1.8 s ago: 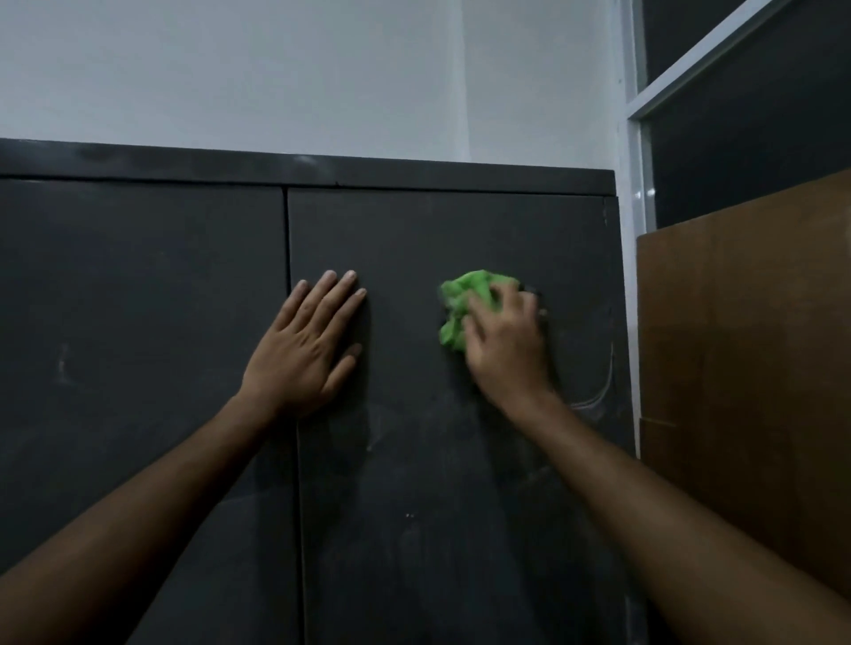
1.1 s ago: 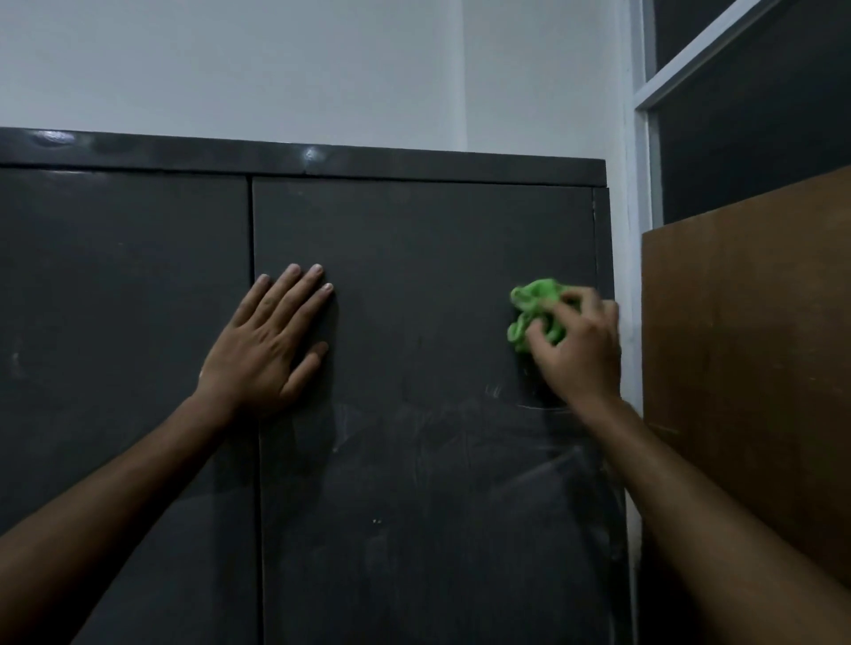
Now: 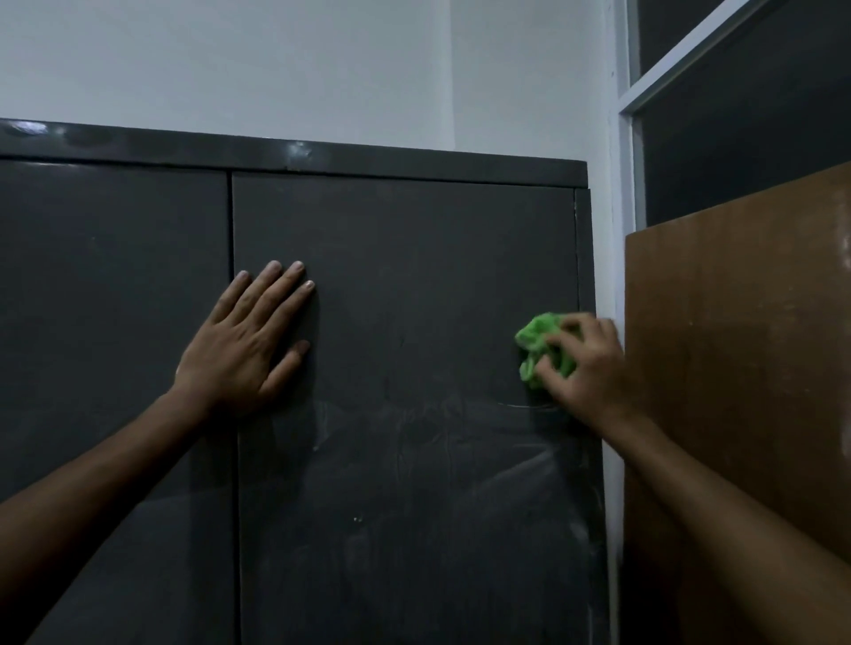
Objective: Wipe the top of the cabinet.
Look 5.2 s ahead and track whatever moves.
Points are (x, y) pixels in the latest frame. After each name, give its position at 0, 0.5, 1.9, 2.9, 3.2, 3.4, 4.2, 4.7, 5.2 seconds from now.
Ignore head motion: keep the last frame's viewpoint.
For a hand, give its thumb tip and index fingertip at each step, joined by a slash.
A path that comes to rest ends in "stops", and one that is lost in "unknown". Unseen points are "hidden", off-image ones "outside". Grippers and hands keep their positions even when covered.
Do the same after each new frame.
green cleaning cloth: (547, 348) (509, 303) (566, 415) (407, 470) (305, 456) (359, 414) (221, 377) (132, 420) (124, 487)
left hand: (302, 340)/(299, 276) (302, 341)/(301, 277) (303, 341)/(299, 277) (241, 372)/(274, 329) (98, 367)/(150, 313) (36, 370)/(79, 308) (44, 373)/(72, 301) (52, 372)/(74, 301) outside
right hand: (544, 355)/(547, 341) (505, 313)/(511, 297) (554, 418)/(564, 399) (397, 475)/(407, 457) (297, 464)/(309, 444) (350, 412)/(362, 404) (215, 385)/(231, 372) (123, 433)/(144, 405) (115, 497)/(139, 469)

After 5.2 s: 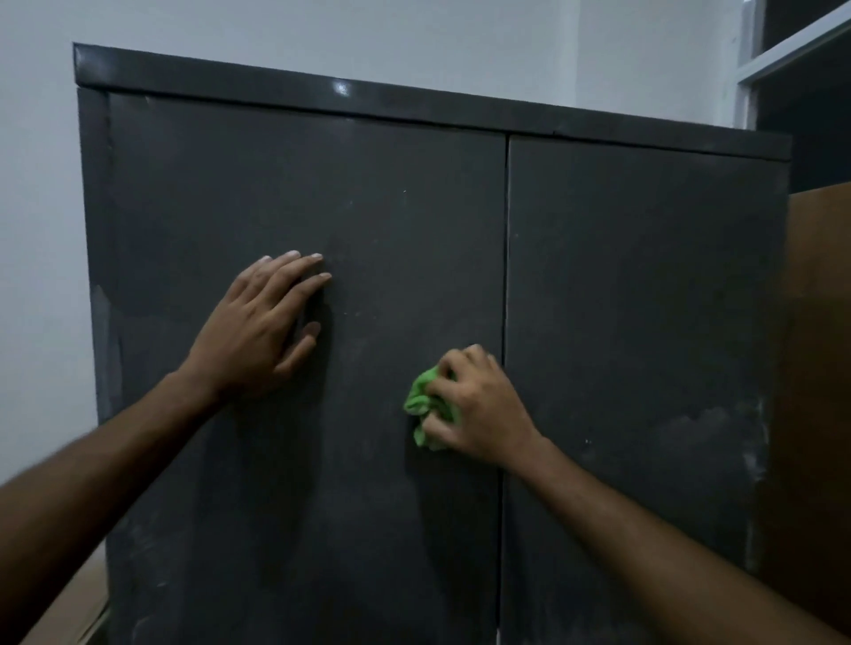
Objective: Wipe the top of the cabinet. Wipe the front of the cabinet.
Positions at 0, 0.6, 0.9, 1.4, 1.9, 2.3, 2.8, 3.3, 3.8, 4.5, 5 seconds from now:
green cleaning cloth: (432, 406) (390, 290) (336, 367) (325, 319) (192, 342) (127, 360) (126, 393) (190, 395) (209, 421) (153, 453) (103, 489)
left hand: (319, 325)/(322, 272) (202, 310)/(218, 253) (189, 317)/(213, 261) (185, 311)/(214, 263) (107, 285)/(141, 239) (105, 282)/(139, 240) (76, 266)/(130, 244) (94, 286)/(136, 267) (176, 390)/(199, 388) (82, 431)/(148, 415) (17, 475)/(80, 461)
right hand: (430, 412)/(438, 392) (387, 292)/(401, 285) (327, 362)/(345, 353) (322, 320)/(337, 316) (182, 350)/(195, 334) (119, 368)/(134, 344) (114, 401)/(134, 379) (182, 389)/(197, 387) (240, 338)/(221, 345) (191, 402)/(192, 380) (138, 428)/(153, 431)

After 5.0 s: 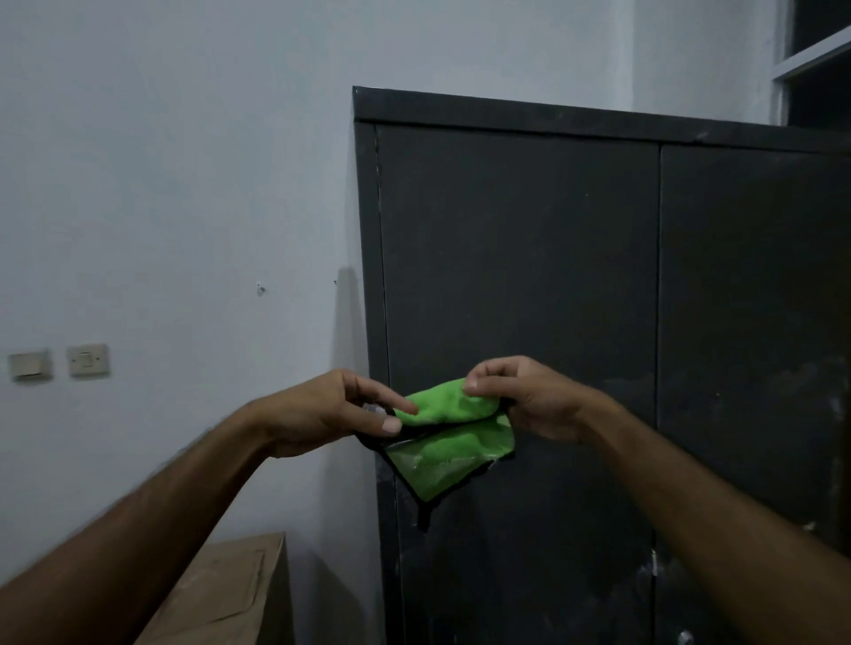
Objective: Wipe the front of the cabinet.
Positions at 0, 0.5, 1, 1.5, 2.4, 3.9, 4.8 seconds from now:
green cleaning cloth: (448, 434) (408, 329) (441, 353) (460, 424) (493, 426) (642, 417) (685, 406)
left hand: (400, 425)/(409, 418) (378, 333)/(377, 300) (454, 345)/(444, 322) (475, 428)/(470, 396) (500, 426)/(499, 396) (647, 413)/(645, 388) (693, 401)/(690, 378)
right hand: (461, 388)/(465, 391) (411, 306)/(422, 293) (540, 281)/(546, 278) (574, 334)/(569, 302) (576, 307)/(575, 272) (701, 305)/(690, 290) (737, 304)/(726, 291)

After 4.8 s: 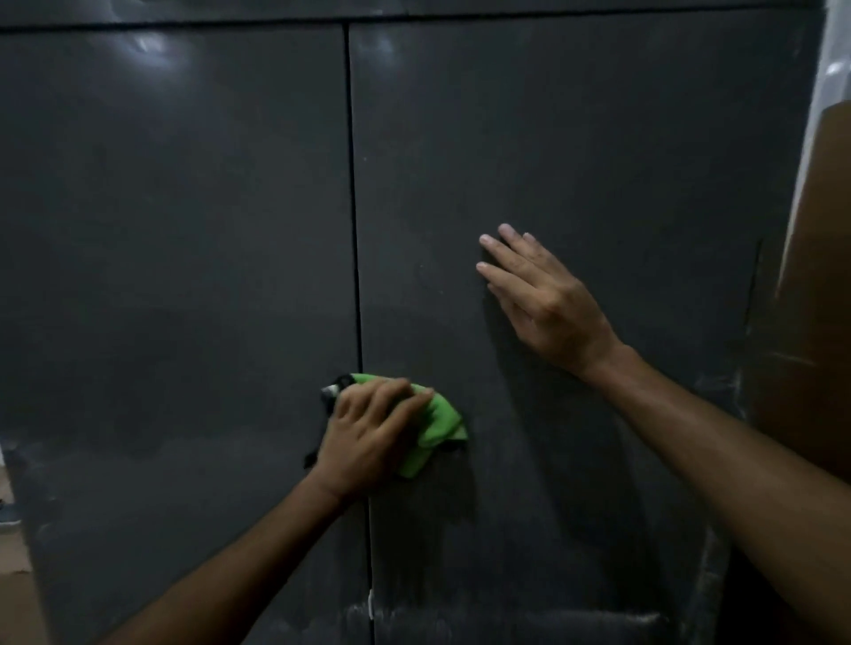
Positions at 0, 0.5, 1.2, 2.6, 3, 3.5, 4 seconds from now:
green cleaning cloth: (396, 420) (430, 407) (585, 348) (725, 394) (714, 390) (692, 478) (672, 522)
left hand: (416, 414)/(427, 382) (444, 401)/(445, 368) (595, 339)/(588, 308) (748, 393)/(748, 359) (736, 385)/(732, 350) (719, 489)/(717, 445) (688, 528)/(696, 488)
right hand: (497, 280)/(487, 260) (578, 284)/(563, 267) (691, 263)/(672, 240) (734, 248)/(709, 234) (729, 249)/(705, 237) (707, 315)/(681, 302) (710, 317)/(680, 302)

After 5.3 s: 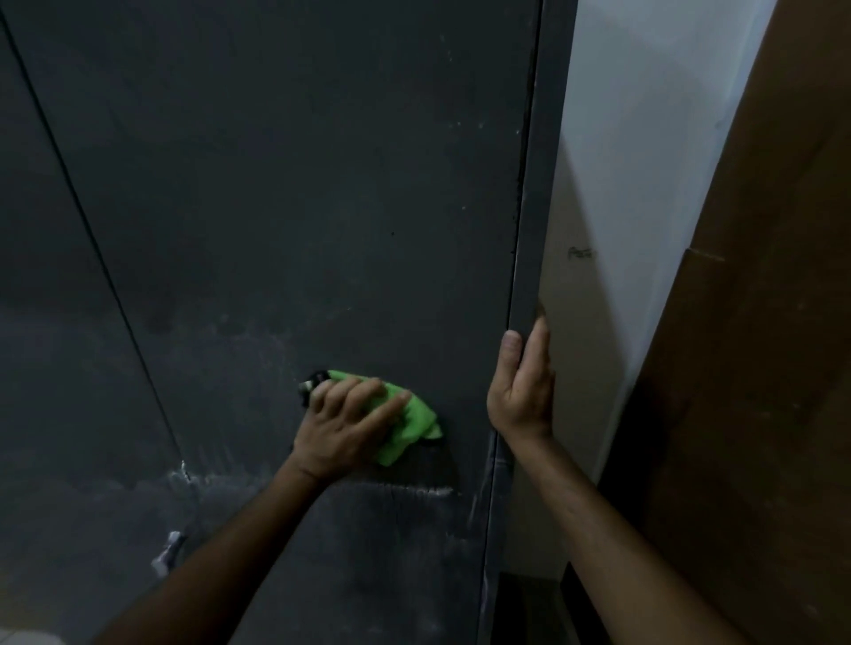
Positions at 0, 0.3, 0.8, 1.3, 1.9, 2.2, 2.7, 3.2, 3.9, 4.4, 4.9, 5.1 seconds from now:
green cleaning cloth: (375, 414) (352, 323) (343, 348) (289, 358) (159, 366) (108, 290) (74, 300) (98, 328) outside outside outside outside
left hand: (397, 411)/(403, 386) (354, 313)/(341, 286) (356, 337)/(356, 308) (308, 361)/(309, 325) (179, 364)/(188, 335) (112, 279)/(96, 250) (72, 289)/(58, 263) (100, 316)/(96, 290) outside outside outside outside
right hand: (517, 330)/(539, 306) (513, 327)/(533, 314) (512, 330)/(535, 319) (499, 335)/(545, 327) (289, 310)/(297, 273) (296, 314)/(304, 274) (297, 314)/(306, 272) (297, 314)/(306, 274) (101, 312)/(104, 265) (93, 324)/(86, 282) (89, 321)/(76, 272) (89, 320)/(78, 271)

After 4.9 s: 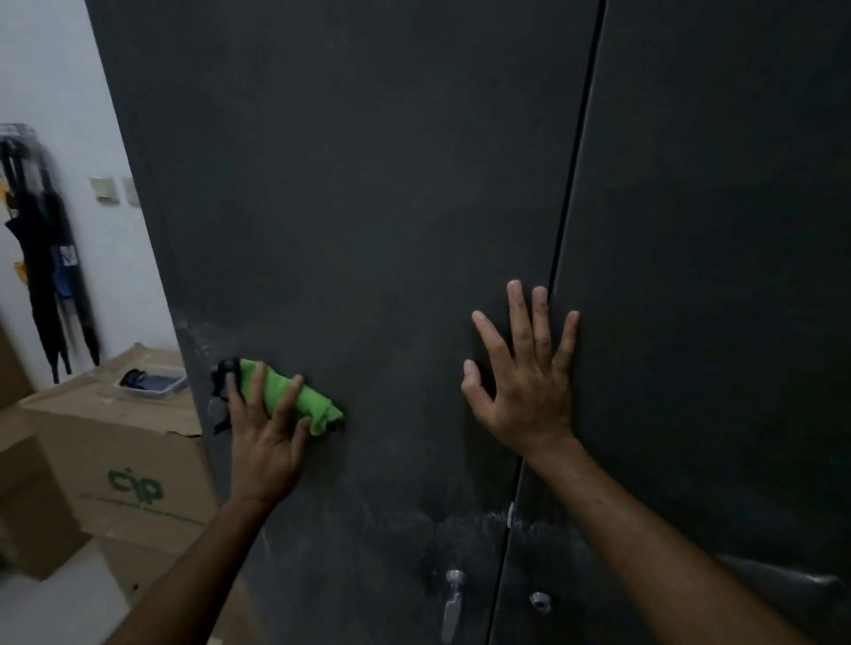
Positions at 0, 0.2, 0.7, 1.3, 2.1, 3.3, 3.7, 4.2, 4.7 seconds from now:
green cleaning cloth: (274, 395) (255, 318) (241, 310) (287, 365) (228, 335) (289, 430) (296, 438) (343, 469) (342, 449)
left hand: (308, 408)/(298, 376) (292, 328)/(277, 289) (280, 325)/(257, 280) (319, 396)/(315, 349) (264, 344)/(239, 303) (320, 450)/(305, 407) (322, 456)/(307, 416) (366, 484)/(355, 446) (368, 461)/(353, 421)
right hand: (472, 355)/(483, 306) (471, 354)/(483, 305) (474, 355)/(489, 305) (475, 354)/(490, 303) (475, 355)/(488, 303) (473, 361)/(488, 312) (500, 435)/(516, 397) (534, 451)/(529, 417) (532, 451)/(529, 414)

